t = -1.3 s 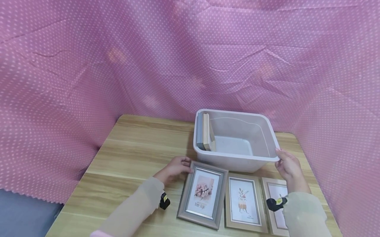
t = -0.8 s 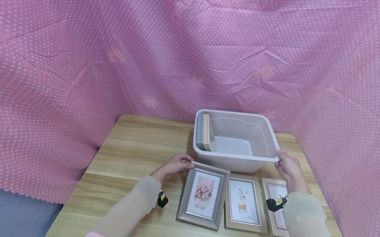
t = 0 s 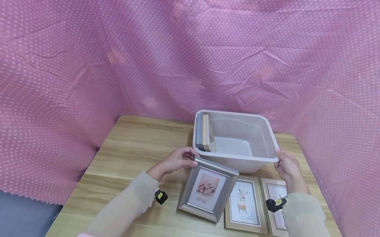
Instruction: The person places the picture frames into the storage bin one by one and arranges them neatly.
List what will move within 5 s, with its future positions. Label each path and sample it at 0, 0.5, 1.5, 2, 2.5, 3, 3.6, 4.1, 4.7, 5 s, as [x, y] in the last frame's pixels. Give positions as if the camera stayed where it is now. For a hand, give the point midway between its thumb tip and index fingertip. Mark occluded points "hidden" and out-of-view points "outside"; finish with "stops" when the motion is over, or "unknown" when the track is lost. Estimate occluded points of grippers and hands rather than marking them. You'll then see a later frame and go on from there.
silver-gray picture frame with flower print: [208, 188] [219, 176] [240, 116] [231, 109] [224, 118] [218, 127] [216, 128] [217, 127] [213, 131] [213, 130]
left hand: [195, 160] [202, 148] [208, 102] [204, 106] [205, 119] [206, 129] [209, 134] [213, 137] [211, 139] [211, 140]

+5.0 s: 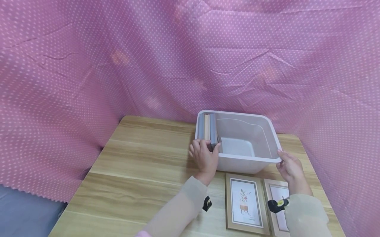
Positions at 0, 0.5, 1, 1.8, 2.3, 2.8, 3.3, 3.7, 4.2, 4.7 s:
left hand: [212, 143] [212, 144] [211, 143] [203, 134] [197, 138] [196, 140] stops
right hand: [274, 149] [274, 148] [274, 148] [274, 149] [274, 149] [274, 148] [274, 149] [274, 150] [277, 150] [288, 152]

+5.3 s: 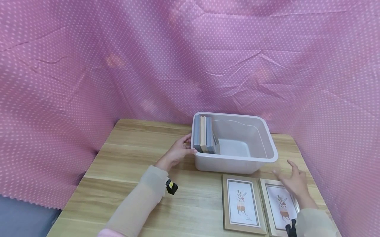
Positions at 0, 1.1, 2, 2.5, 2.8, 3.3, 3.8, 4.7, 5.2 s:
cream picture frame with deer print: [281, 207] [281, 207] [280, 206] [281, 204] [283, 202] [291, 199] [304, 180] [309, 131] [281, 118]
right hand: [280, 165] [267, 183] [266, 182] [266, 180] [269, 177] [279, 173] [305, 160] [308, 123] [273, 114]

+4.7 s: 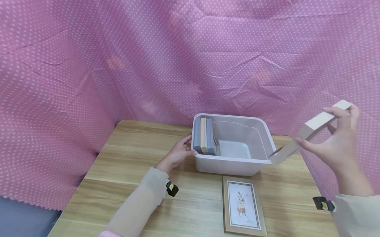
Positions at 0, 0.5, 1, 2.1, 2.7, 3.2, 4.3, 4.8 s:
cream picture frame with deer print: [310, 132] [281, 119] [256, 124] [240, 138] [234, 139] [229, 138] [219, 139] [218, 137]
right hand: [309, 125] [273, 115] [248, 122] [234, 141] [228, 144] [226, 145] [215, 146] [215, 143]

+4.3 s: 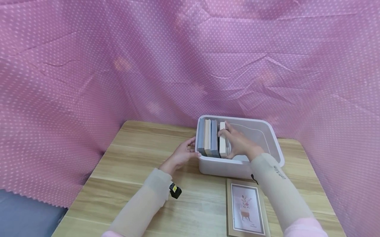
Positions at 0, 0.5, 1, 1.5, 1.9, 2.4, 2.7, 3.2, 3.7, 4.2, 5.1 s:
right hand: [220, 147] [219, 144] [219, 142] [221, 141] [231, 133] [239, 144] [241, 155] [239, 175] [234, 184] stops

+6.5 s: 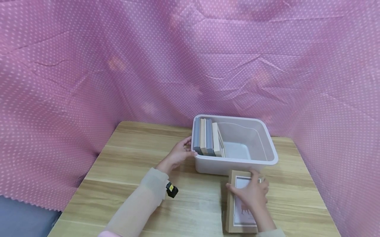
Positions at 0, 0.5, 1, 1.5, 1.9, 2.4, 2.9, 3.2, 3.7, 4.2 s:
tan wooden picture frame with deer print: [245, 202] [248, 198] [255, 192] [263, 179] [271, 159] [268, 138] [256, 127] [249, 126] [245, 133] [243, 137]
right hand: [237, 177] [240, 174] [249, 173] [259, 162] [266, 146] [262, 127] [250, 121] [243, 121] [239, 131] [238, 138]

